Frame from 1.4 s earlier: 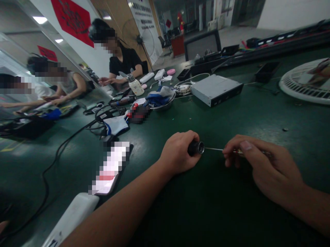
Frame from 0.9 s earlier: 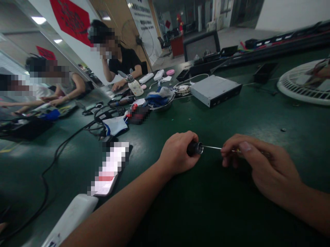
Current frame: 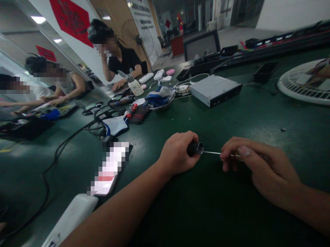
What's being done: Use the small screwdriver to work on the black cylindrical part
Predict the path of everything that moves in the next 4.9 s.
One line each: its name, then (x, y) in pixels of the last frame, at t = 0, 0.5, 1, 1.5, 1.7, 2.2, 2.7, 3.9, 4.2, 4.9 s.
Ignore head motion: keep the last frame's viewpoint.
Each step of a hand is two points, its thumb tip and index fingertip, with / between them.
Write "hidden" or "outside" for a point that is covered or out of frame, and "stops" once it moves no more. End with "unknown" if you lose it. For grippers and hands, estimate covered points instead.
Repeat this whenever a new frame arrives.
black cylindrical part: (194, 148) (194, 147) (194, 148) (193, 148) (194, 147) (194, 148) (194, 147) (201, 150) (200, 153) (207, 162)
small amber-handled screwdriver: (235, 156) (236, 152) (236, 151) (234, 152) (235, 154) (234, 155) (243, 149) (230, 139) (234, 137) (233, 139)
small round metal disc: hidden hidden hidden hidden (203, 147) (206, 156) (207, 155) (213, 157) stops
left hand: (197, 151)/(197, 144) (197, 151)/(197, 144) (197, 152)/(197, 144) (197, 152)/(197, 144) (197, 152)/(197, 145) (197, 151)/(197, 144) (198, 151)/(197, 143) (211, 161)/(202, 147) (212, 163)/(204, 149) (218, 171)/(213, 156)
right hand: (237, 146)/(224, 160) (236, 143)/(225, 155) (238, 143)/(223, 153) (235, 147)/(220, 154) (236, 144)/(223, 158) (233, 147)/(222, 160) (236, 146)/(227, 149) (218, 160)/(220, 154) (217, 157)/(224, 151) (215, 161)/(221, 153)

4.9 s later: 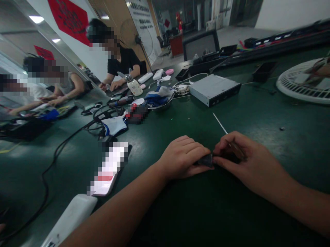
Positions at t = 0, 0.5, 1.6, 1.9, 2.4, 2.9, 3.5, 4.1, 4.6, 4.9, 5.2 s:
black cylindrical part: (204, 161) (202, 157) (191, 146) (189, 145) (191, 147) (193, 146) (192, 147) (192, 146) (193, 148) stops
small amber-handled screwdriver: (229, 137) (235, 136) (232, 140) (230, 148) (229, 151) stops
small round metal disc: (210, 155) (210, 157) (198, 144) (194, 145) (196, 147) (198, 146) (198, 146) hidden hidden hidden hidden
left hand: (214, 169)/(210, 155) (210, 163)/(207, 152) (195, 147)/(192, 141) (190, 145)/(190, 140) (191, 146)/(192, 143) (196, 147)/(194, 143) (196, 148)/(195, 143) (199, 151)/(196, 140) (202, 151)/(195, 147) (204, 152)/(192, 148) (202, 152)/(192, 149)
right hand: (212, 159)/(218, 151) (215, 159)/(229, 154) (235, 138)/(218, 138) (237, 140)/(218, 149) (228, 142)/(216, 154) (229, 142)/(219, 157) (228, 140)/(219, 154) (230, 142)/(222, 159) (229, 144)/(219, 157) (229, 143)/(221, 157) (227, 145)/(217, 156)

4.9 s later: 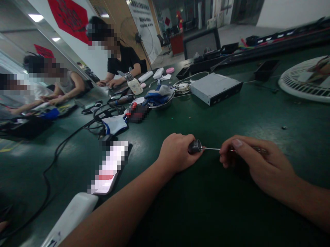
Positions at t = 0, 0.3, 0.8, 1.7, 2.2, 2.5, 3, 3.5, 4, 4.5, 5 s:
black cylindrical part: (194, 147) (194, 148) (193, 149) (194, 151) (192, 149) (192, 150) (191, 143) (189, 141) (194, 151) (200, 154) (202, 159)
small amber-handled screwdriver: (235, 150) (233, 150) (231, 150) (233, 150) (236, 154) (240, 151) (237, 151) (220, 182) (229, 136) (235, 134) (234, 133)
small round metal disc: hidden hidden hidden (199, 151) (197, 149) (201, 153) (204, 188) (206, 169) (207, 154) (208, 154) (203, 149)
left hand: (204, 151)/(193, 147) (202, 151)/(193, 148) (202, 152)/(193, 149) (201, 153)/(195, 150) (201, 152)/(193, 148) (201, 152)/(193, 149) (198, 144)/(190, 143) (195, 140)/(188, 142) (199, 155)/(196, 148) (204, 162)/(203, 151) (209, 166)/(205, 155)
right hand: (230, 141)/(222, 156) (229, 144)/(219, 155) (229, 143)/(219, 155) (230, 142)/(219, 155) (240, 142)/(229, 161) (240, 137)/(230, 158) (239, 162)/(223, 152) (224, 200)/(223, 211) (212, 158)/(224, 149) (213, 158)/(233, 151) (214, 159)/(232, 150)

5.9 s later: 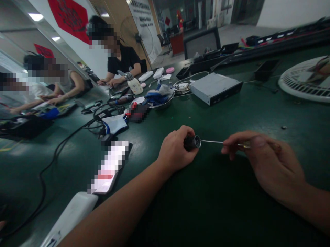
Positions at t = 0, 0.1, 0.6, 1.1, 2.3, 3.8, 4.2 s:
black cylindrical part: (191, 142) (193, 144) (194, 145) stops
left hand: (195, 146)/(193, 137) (196, 147)/(195, 138) (196, 148)/(196, 140) (197, 149)/(196, 142) stops
right hand: (248, 136)/(225, 143) (243, 137)/(224, 145) (240, 140)/(223, 151) (239, 136)/(224, 150) (239, 137)/(224, 153) (239, 137)/(225, 150) (239, 140)/(223, 152)

